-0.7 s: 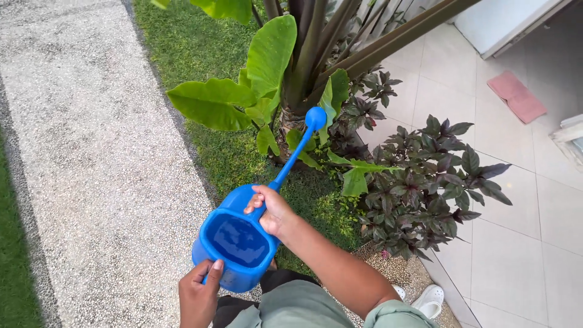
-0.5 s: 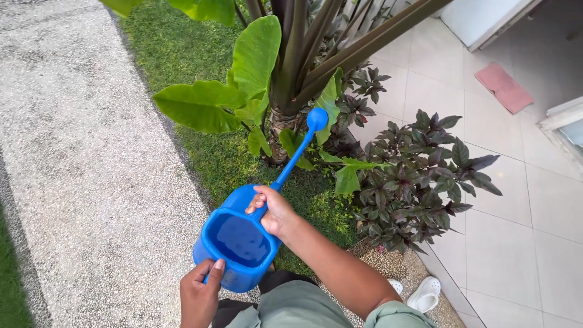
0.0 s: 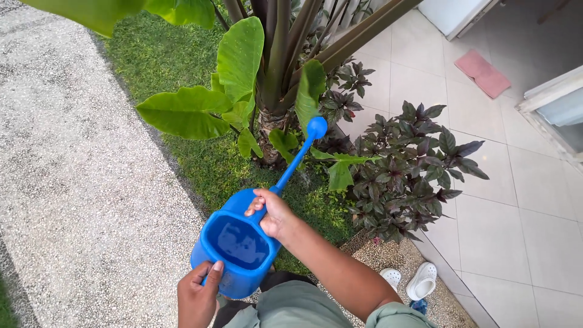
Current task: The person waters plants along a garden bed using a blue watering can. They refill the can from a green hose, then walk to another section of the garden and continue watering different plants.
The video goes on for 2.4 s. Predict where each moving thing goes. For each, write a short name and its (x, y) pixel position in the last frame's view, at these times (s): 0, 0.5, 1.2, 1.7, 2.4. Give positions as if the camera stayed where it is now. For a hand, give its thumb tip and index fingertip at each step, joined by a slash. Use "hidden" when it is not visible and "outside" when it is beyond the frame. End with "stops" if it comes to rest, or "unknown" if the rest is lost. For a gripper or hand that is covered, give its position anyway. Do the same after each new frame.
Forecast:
blue watering can: (237, 241) (192, 248) (124, 254) (89, 210) (29, 141)
left hand: (220, 264)/(209, 289) (172, 270)/(155, 298) (89, 274)/(64, 305) (55, 219)/(28, 242) outside
right hand: (252, 190)/(265, 200) (219, 193)/(230, 204) (171, 193)/(180, 206) (149, 159)/(153, 168) (116, 111)/(109, 120)

